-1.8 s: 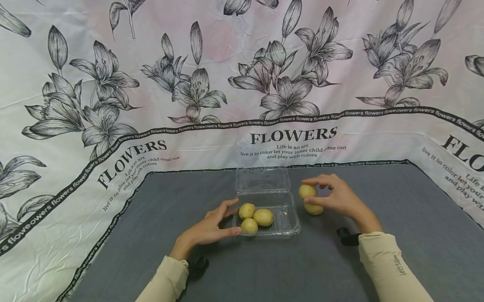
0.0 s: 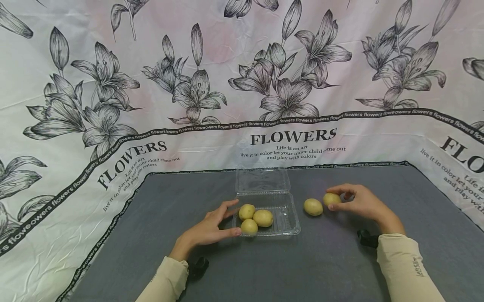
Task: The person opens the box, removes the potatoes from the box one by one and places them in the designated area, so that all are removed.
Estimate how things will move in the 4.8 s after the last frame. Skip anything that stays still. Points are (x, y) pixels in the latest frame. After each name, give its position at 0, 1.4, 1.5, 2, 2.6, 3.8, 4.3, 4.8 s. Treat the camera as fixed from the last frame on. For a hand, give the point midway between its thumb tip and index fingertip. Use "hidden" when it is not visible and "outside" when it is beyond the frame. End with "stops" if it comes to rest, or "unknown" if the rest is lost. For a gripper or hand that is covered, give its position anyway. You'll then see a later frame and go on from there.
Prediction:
right hand: (330, 198) (328, 203) (328, 202) (327, 200) (322, 195) (302, 195) (294, 198) (283, 205)

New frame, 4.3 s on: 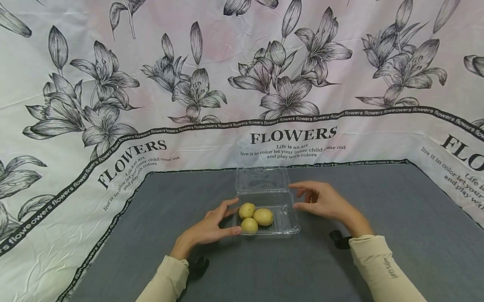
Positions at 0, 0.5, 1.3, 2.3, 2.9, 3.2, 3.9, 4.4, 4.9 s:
right hand: (294, 196) (283, 204) (273, 211) (268, 211) (264, 213) (264, 213) (263, 214) stops

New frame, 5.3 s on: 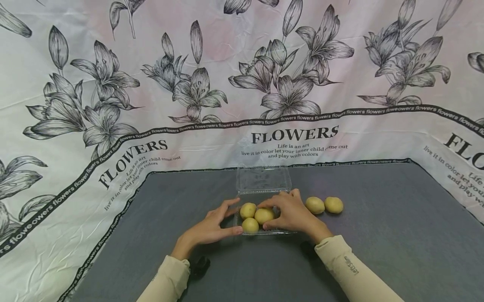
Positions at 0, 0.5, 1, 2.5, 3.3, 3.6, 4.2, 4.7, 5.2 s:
large oval yellow potato: (265, 216) (265, 214) (267, 212) (279, 200) (286, 194) (290, 193) (294, 190) (298, 189) (306, 186)
right hand: (263, 217) (265, 214) (267, 213) (279, 201) (286, 196) (290, 194) (294, 191) (298, 190) (306, 185)

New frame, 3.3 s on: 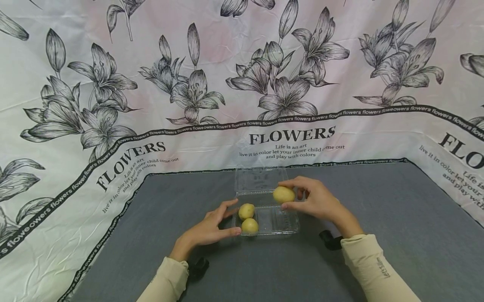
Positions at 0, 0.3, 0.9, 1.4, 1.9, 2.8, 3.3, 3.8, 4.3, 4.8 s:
large oval yellow potato: (284, 195) (288, 193) (292, 190) (296, 189) (303, 186) (317, 181) (323, 181) (329, 182) (335, 183) (342, 187)
right hand: (284, 197) (287, 195) (292, 191) (295, 190) (303, 186) (315, 182) (321, 181) (328, 181) (334, 182) (341, 185)

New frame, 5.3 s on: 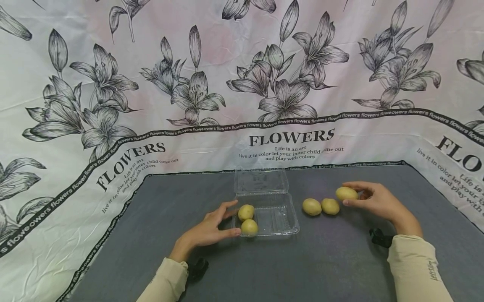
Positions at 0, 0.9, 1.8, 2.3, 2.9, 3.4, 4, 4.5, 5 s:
large oval yellow potato: (346, 195) (349, 203) stops
right hand: (345, 192) (346, 201) (346, 203) (346, 201) (342, 194) (330, 190) (315, 189) (302, 193) (290, 199)

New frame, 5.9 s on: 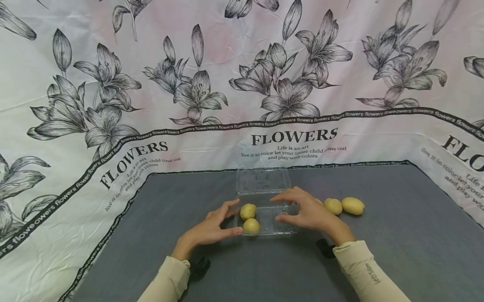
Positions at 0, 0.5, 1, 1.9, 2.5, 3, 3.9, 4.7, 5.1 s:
right hand: (277, 209) (270, 213) (266, 216) (261, 219) (257, 222) (254, 223) stops

